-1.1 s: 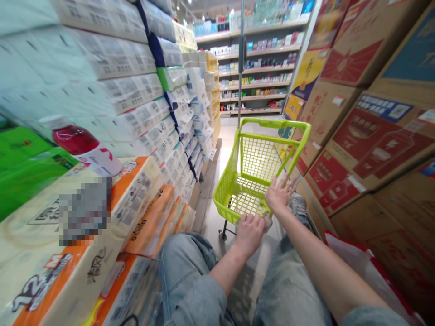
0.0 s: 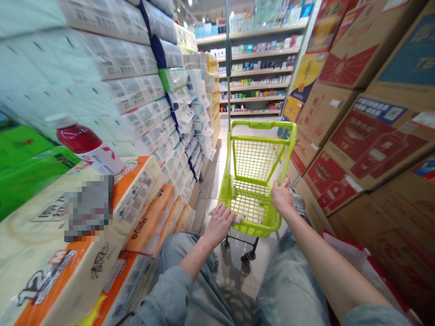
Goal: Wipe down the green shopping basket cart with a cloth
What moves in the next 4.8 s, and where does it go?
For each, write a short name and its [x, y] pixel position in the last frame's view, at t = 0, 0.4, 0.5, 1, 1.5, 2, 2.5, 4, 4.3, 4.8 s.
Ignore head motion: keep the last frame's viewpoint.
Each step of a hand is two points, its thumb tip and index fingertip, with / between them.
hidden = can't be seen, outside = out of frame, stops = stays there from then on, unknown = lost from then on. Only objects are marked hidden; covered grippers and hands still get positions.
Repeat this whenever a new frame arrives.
patterned wiping cloth: [235, 218] [242, 222] [237, 221] [232, 216] [235, 219] [216, 205] [222, 222] [234, 226] [232, 225] [233, 230]
left hand: [234, 219]/[235, 217] [239, 224]/[244, 220] [233, 221]/[239, 217] [233, 218]/[235, 216] [257, 226]/[255, 224] [219, 212]/[221, 203] [221, 217]/[222, 219] [235, 229]/[236, 223] [236, 228]/[238, 227] [227, 224]/[229, 222]
right hand: [278, 191]/[276, 184] [283, 193]/[278, 188] [281, 193]/[278, 189] [280, 192]/[279, 188] [269, 197]/[266, 193] [243, 204]/[248, 209] [235, 206]/[241, 211] [240, 207]/[244, 212] [240, 207]/[245, 212] [245, 207]/[249, 213]

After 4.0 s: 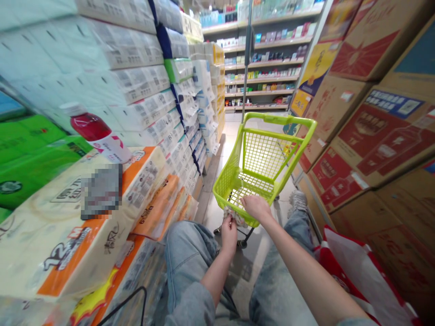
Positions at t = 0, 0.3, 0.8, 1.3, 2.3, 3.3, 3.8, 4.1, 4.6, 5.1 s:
green shopping cart: [257, 172] [257, 172] [258, 172] [258, 172] [262, 171] [272, 178] [272, 177] [269, 177] [266, 179] [264, 182]
patterned wiping cloth: [235, 216] [233, 215] [233, 220] [232, 220] [225, 184] [239, 184] [240, 192] [241, 195] [245, 201] [243, 206]
left hand: [235, 219]/[236, 214] [236, 219]/[239, 217] [228, 214]/[230, 212] [231, 211]/[232, 211] [226, 190]/[223, 191] [241, 187]/[238, 191] [244, 198]/[241, 200] [243, 201]/[241, 203] [247, 207]/[245, 211] [245, 211]/[244, 214]
right hand: [241, 198]/[245, 204] [241, 198]/[246, 204] [246, 198]/[250, 204] [244, 198]/[249, 204] [253, 197]/[258, 203] [248, 207]/[252, 216] [251, 205]/[254, 215] [250, 206]/[254, 216] [254, 211]/[259, 221] [253, 215]/[258, 223]

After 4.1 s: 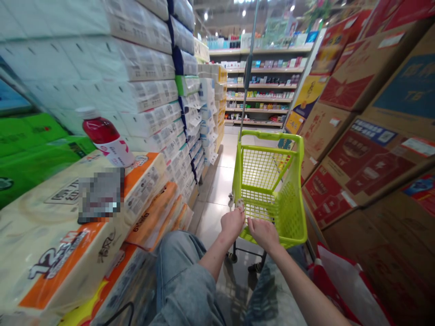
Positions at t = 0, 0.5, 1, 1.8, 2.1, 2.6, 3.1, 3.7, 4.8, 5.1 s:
green shopping cart: [268, 190] [264, 192] [262, 195] [263, 206] stops
patterned wiping cloth: [240, 206] [243, 213] [241, 218] [228, 239] [229, 236] [231, 231] [234, 255] [240, 273] [235, 228] [249, 233]
left hand: [242, 213]/[239, 214] [246, 220]/[243, 223] [243, 224]/[241, 227] [227, 236]/[232, 241] [228, 235]/[231, 234] [235, 236]/[238, 234] [235, 256]/[234, 253] [243, 274]/[245, 270] [241, 231]/[242, 228] [244, 241]/[246, 238]
right hand: [248, 219]/[251, 229] [252, 223]/[256, 235] [251, 228]/[255, 237] [247, 240]/[251, 248] [245, 242]/[250, 250] [252, 247]/[256, 254] [256, 252]/[260, 259] [258, 255]/[264, 264] stops

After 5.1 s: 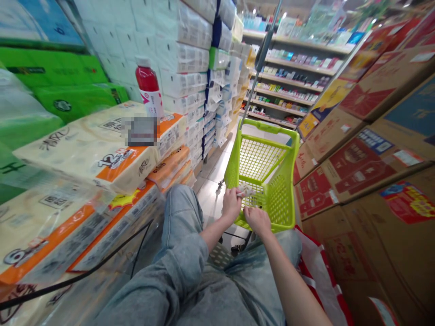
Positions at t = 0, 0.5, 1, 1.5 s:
patterned wiping cloth: [243, 192] [251, 203] [254, 207] [253, 208]
left hand: [238, 197]/[240, 195] [248, 208]/[247, 207] [251, 211]/[249, 211] [251, 214]/[249, 214]
right hand: [246, 207]/[248, 216] [252, 210]/[254, 218] [255, 213]/[256, 218] [255, 215]/[258, 220]

